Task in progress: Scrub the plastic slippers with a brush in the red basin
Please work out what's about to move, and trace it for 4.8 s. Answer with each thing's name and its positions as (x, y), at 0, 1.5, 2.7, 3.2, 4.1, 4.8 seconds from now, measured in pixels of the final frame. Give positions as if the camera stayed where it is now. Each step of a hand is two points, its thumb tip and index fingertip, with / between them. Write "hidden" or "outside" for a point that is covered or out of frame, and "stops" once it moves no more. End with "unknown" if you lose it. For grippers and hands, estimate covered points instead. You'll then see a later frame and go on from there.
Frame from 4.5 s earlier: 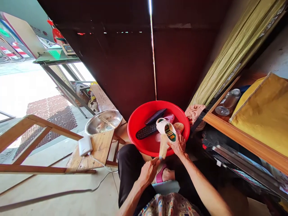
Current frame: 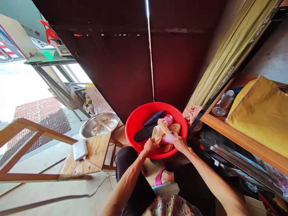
scrub brush with blue handle: (165, 128) (163, 129) (156, 122) (161, 128) (165, 126) (169, 122)
right hand: (173, 140)/(170, 134) (168, 135)/(168, 137) (161, 127)/(162, 128) (166, 135)/(167, 138) (175, 137)/(173, 133) (177, 135)/(176, 131)

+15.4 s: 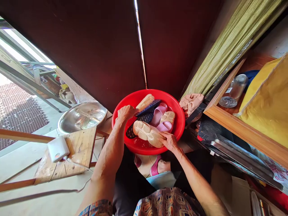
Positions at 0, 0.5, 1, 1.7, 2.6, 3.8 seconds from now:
scrub brush with blue handle: (144, 104) (148, 106) (147, 101) (145, 99) (141, 94) (146, 106)
white slipper with tan sole: (149, 134) (147, 135) (145, 140) stops
dark navy slipper: (132, 130) (132, 130) (132, 130) (132, 130) (136, 126) (161, 120)
left hand: (139, 111)/(136, 113) (141, 111)/(137, 113) (139, 108)/(136, 110) (137, 106)/(135, 109) (131, 102)/(131, 105) (137, 111)/(134, 114)
right hand: (158, 139)/(157, 132) (157, 141)/(155, 133) (158, 144)/(156, 142) (142, 125)/(137, 122) (135, 128)/(127, 123) (169, 127)/(172, 128)

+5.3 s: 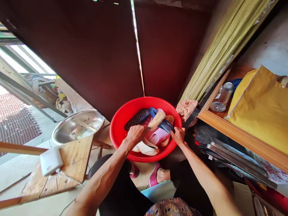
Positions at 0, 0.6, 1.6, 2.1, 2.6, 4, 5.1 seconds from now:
scrub brush with blue handle: (156, 121) (165, 128) (153, 115) (150, 115) hidden (151, 113) hidden
left hand: (149, 131)/(146, 132) (154, 135)/(152, 133) (148, 125)/(146, 125) (147, 124)/(145, 125) unknown
right hand: (172, 131)/(173, 132) (171, 130)/(172, 131) (170, 128)/(173, 131) (171, 127)/(174, 132) (172, 129)/(173, 131) (174, 125)/(174, 127) (164, 133)/(168, 128)

